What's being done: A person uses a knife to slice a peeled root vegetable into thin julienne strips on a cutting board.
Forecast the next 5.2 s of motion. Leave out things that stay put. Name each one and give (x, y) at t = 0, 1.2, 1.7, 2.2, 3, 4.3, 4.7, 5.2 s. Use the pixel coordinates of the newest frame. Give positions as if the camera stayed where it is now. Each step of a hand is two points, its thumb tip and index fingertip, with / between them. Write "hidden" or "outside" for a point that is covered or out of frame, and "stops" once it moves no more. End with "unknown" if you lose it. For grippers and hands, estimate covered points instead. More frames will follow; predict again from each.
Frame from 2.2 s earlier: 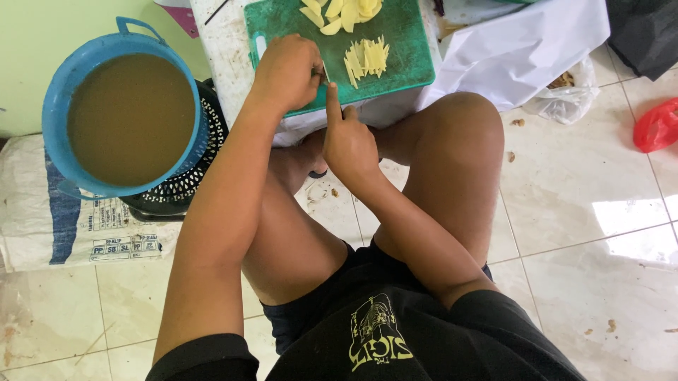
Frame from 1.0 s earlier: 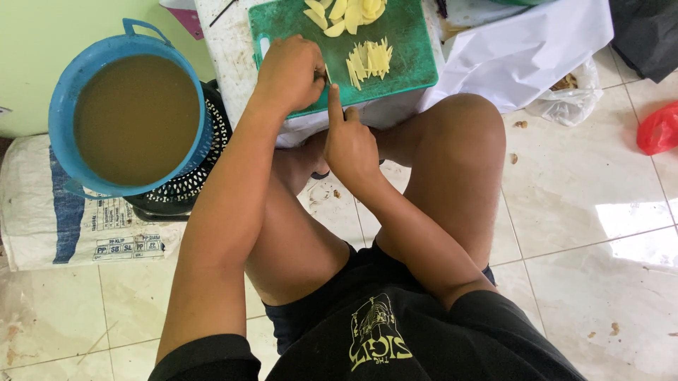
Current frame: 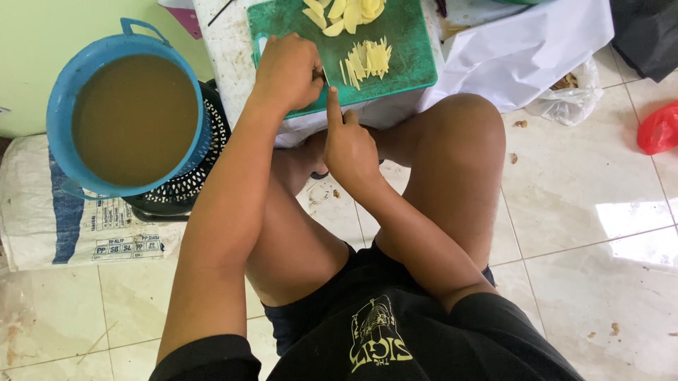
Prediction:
black-handled knife: (329, 87) (330, 89) (329, 87) (343, 81) (394, 53) (338, 91) (334, 92) (323, 86)
pale yellow vegetable slice: hidden hidden hidden hidden hidden (299, 65) (314, 74) (316, 74)
left hand: (310, 76)/(312, 80) (301, 73)/(302, 78) (311, 80)/(312, 80) (302, 71)/(305, 71) (297, 50)/(299, 36) (296, 74)/(300, 70) (300, 81)/(304, 78) (302, 79)/(307, 75)
right hand: (338, 138)/(337, 90) (339, 137)/(338, 94) (338, 131)/(337, 89) (353, 125)/(347, 84) (386, 97)/(402, 52) (353, 125)/(347, 88) (348, 128)/(341, 90) (336, 133)/(329, 91)

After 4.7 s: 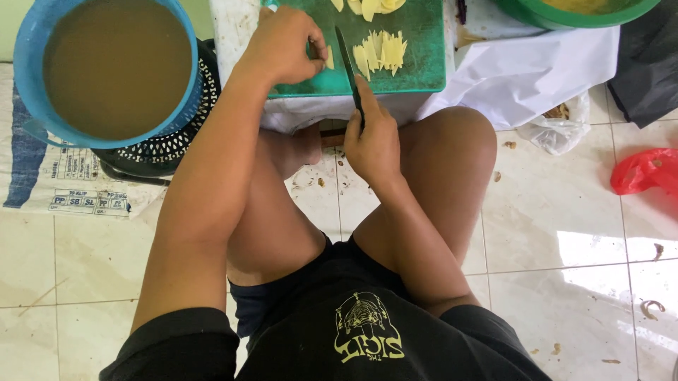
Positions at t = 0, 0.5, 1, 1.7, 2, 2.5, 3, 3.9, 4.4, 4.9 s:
black-handled knife: (352, 80) (340, 72) (337, 73) (347, 72) (336, 73) (345, 69) (334, 73) (334, 72) (340, 72) (332, 71)
left hand: (313, 63)/(318, 59) (316, 61)/(323, 57) (317, 60)/(324, 55) (317, 57)/(321, 60) (316, 59)/(321, 57) (314, 56)/(317, 62) (313, 58)/(318, 58) (313, 58)/(319, 56) (301, 51)/(310, 50) (295, 49)/(304, 47)
right hand: (357, 120)/(359, 79) (343, 122)/(346, 78) (338, 126)/(343, 79) (345, 122)/(351, 78) (338, 125)/(342, 79) (343, 118)/(350, 74) (336, 125)/(341, 78) (334, 123)/(340, 77) (340, 121)/(347, 75) (332, 121)/(338, 75)

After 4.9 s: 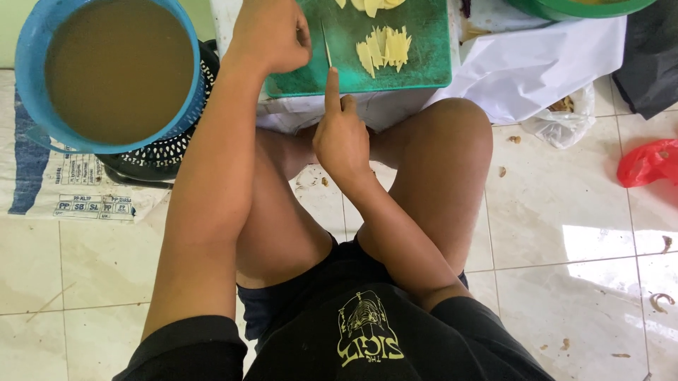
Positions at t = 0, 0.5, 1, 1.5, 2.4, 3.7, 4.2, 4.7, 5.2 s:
black-handled knife: (331, 68) (356, 62) (363, 68) (384, 71) (423, 62) (357, 75) (362, 73) (360, 73) (351, 75)
pale yellow vegetable slice: hidden hidden hidden hidden outside (300, 17) (326, 51) (337, 54) (342, 56)
left hand: (292, 46)/(301, 44) (309, 55)/(313, 57) (313, 47)/(322, 42) (362, 63)/(372, 51) (316, 5)/outside (296, 20)/(297, 12) (314, 44)/(317, 52) (326, 56)/(328, 54) (327, 56)/(337, 55)
right hand: (331, 119)/(337, 72) (359, 107)/(361, 65) (368, 107)/(367, 67) (390, 109)/(381, 74) (428, 94)/(435, 62) (363, 117)/(362, 77) (367, 114)/(371, 76) (362, 118)/(365, 77) (351, 122)/(358, 80)

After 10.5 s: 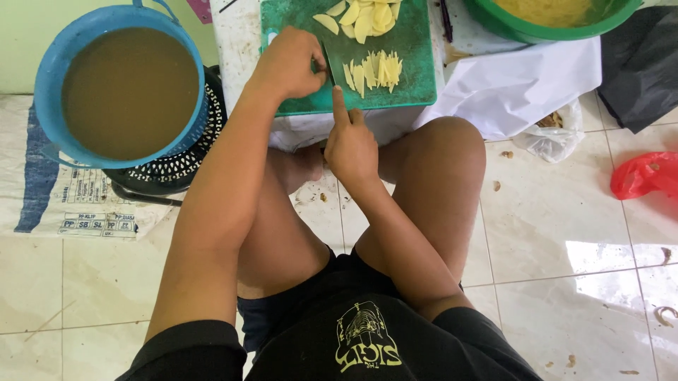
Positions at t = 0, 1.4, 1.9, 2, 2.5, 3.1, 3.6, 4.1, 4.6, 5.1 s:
black-handled knife: (335, 87) (371, 77) (386, 76) (386, 77) (360, 92) (338, 97) (336, 96) (336, 95) (334, 83) (341, 96)
pale yellow vegetable slice: (326, 22) (327, 27) (328, 29) (328, 29) (320, 67) (326, 80) (331, 83) stops
left hand: (315, 73)/(317, 71) (309, 35)/(318, 28) (313, 30)/(322, 22) (312, 31)/(318, 20) (307, 62)/(308, 60) (311, 75)/(312, 74) (311, 79)/(318, 83) stops
right hand: (340, 132)/(340, 89) (374, 115)/(380, 81) (390, 114)/(397, 78) (390, 114)/(396, 79) (370, 127)/(371, 92) (344, 138)/(344, 100) (339, 141)/(340, 100) (339, 144)/(341, 102) (336, 131)/(340, 87) (341, 143)/(347, 103)

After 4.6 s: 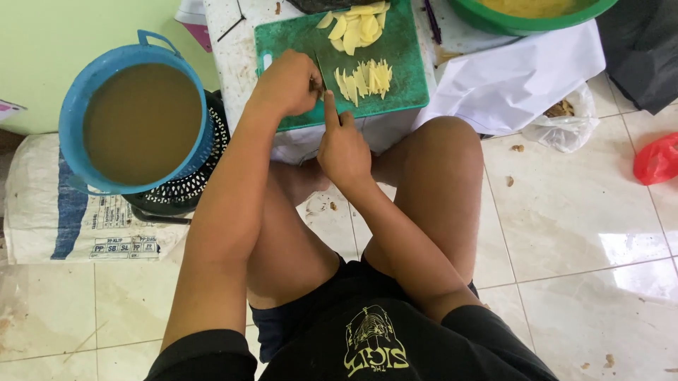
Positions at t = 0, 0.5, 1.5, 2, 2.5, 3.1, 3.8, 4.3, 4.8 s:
black-handled knife: (326, 91) (334, 102) (328, 104) (323, 95) (324, 103) (324, 98) (340, 96) (359, 99) (361, 83)
left hand: (304, 93)/(313, 96) (303, 94)/(311, 95) (303, 93)/(311, 91) (307, 93)/(311, 88) (300, 92)/(307, 88) (300, 91)/(309, 88) (303, 73)/(310, 64) (336, 92)/(348, 86) (332, 55)/(350, 27)
right hand: (333, 137)/(333, 94) (339, 148)/(340, 108) (333, 150)/(334, 109) (329, 143)/(329, 98) (331, 147)/(330, 107) (333, 136)/(332, 96) (354, 136)/(341, 100) (364, 135)/(354, 100) (369, 121)/(371, 82)

